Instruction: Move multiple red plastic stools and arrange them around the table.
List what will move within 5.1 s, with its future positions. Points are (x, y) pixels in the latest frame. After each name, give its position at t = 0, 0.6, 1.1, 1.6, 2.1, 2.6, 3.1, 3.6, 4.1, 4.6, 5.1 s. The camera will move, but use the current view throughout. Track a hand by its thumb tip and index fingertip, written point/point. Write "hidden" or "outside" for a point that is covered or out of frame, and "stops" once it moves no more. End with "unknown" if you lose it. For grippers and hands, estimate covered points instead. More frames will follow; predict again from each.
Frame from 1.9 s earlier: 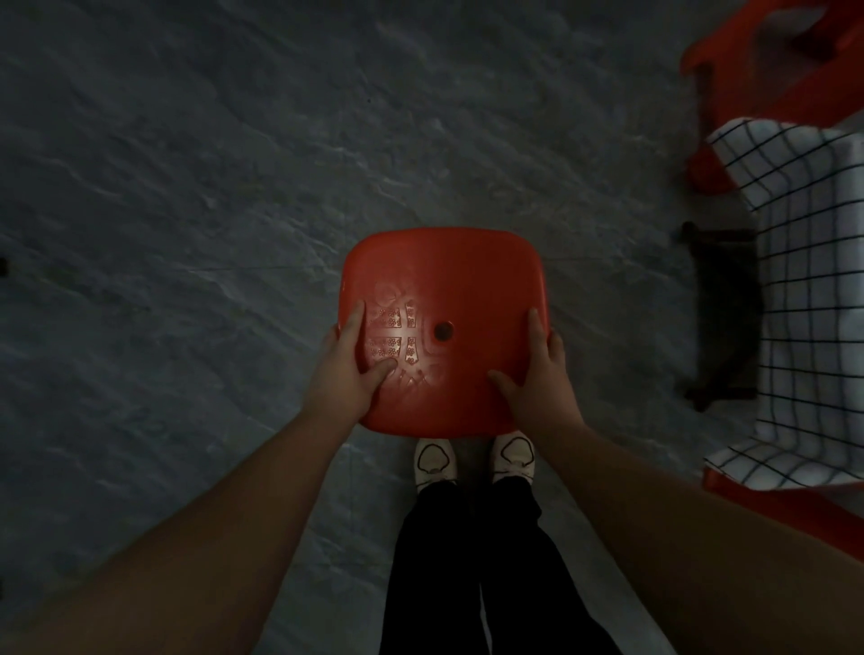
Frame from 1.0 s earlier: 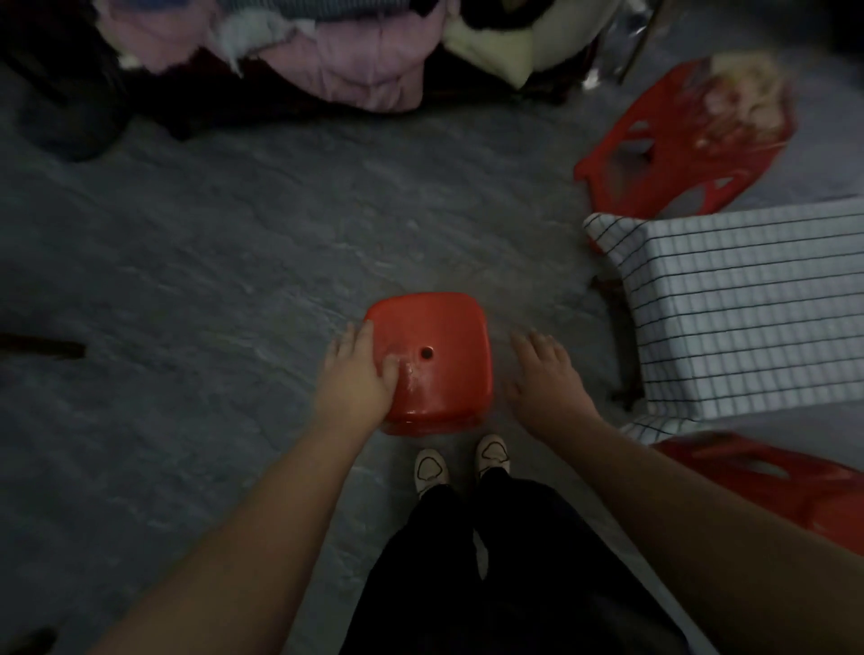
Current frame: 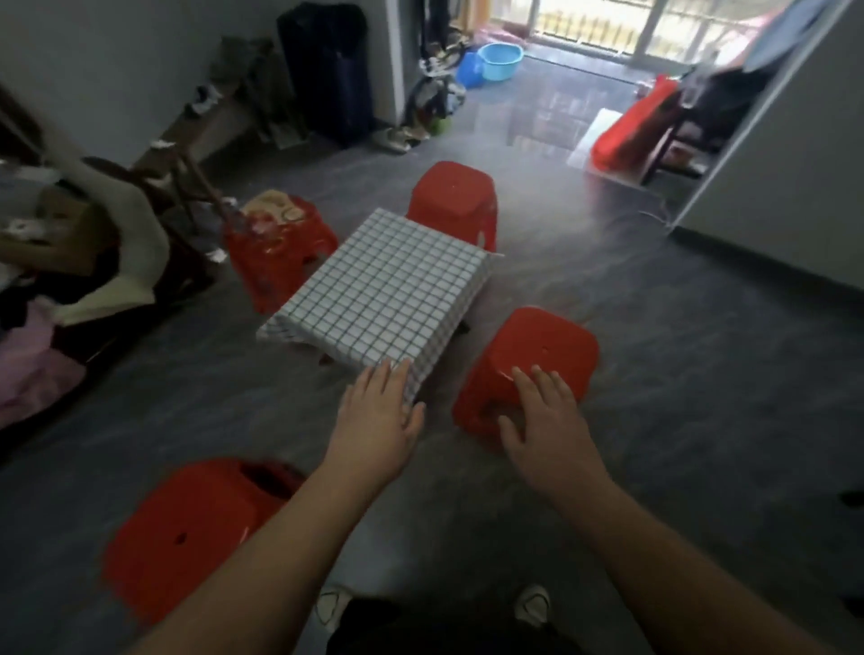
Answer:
red plastic stool: (533, 367) (533, 367) (533, 367) (533, 367) (533, 367) (521, 385) (539, 386) (585, 409) (597, 418) (596, 415) (597, 407)
left hand: (420, 402)/(401, 363) (616, 352)/(592, 312) (565, 279)/(536, 257) (568, 294)/(532, 293) (551, 356)/(524, 364) (548, 369)/(511, 379) (579, 377)/(540, 385) (629, 403)/(590, 413) (637, 415)/(601, 424) (634, 416)/(597, 423) (649, 370)/(619, 383)
right hand: (502, 419)/(518, 371) (674, 352)/(683, 312) (625, 264)/(621, 235) (608, 253)/(587, 237) (569, 311)/(552, 300) (560, 335)/(547, 306) (590, 339)/(577, 308) (638, 363)/(622, 331) (646, 376)/(628, 344) (644, 376)/(626, 344) (670, 328)/(647, 309)

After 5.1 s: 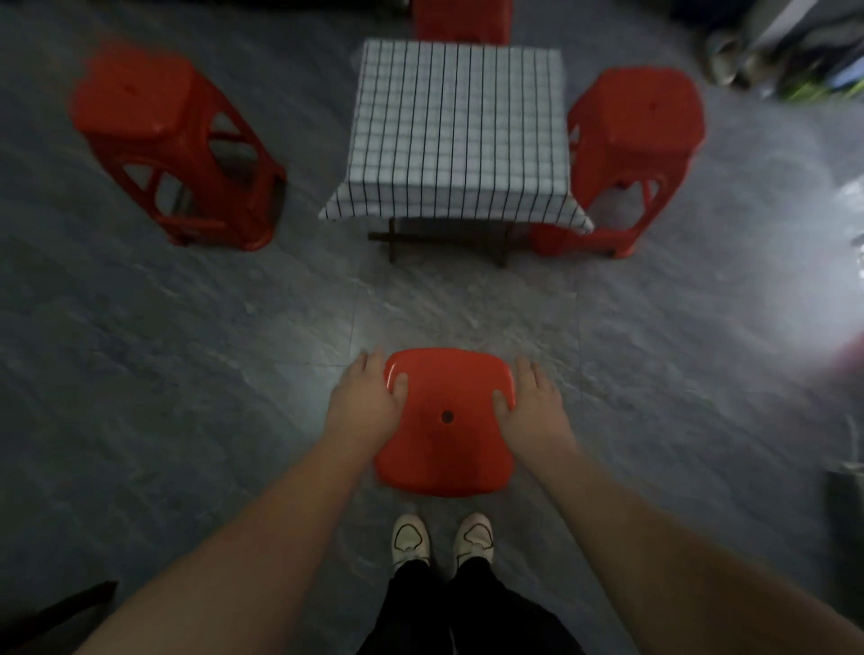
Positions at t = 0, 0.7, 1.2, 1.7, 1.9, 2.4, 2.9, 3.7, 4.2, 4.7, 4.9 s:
left hand: (402, 374)/(376, 348) (523, 356)/(479, 242) outside outside outside outside outside outside (737, 21)/(704, 42) (677, 121)/(650, 149) (677, 123)/(652, 147)
right hand: (494, 390)/(522, 359) (731, 405)/(789, 293) outside outside outside outside outside outside outside (666, 89)/(636, 66) (667, 92)/(638, 64)

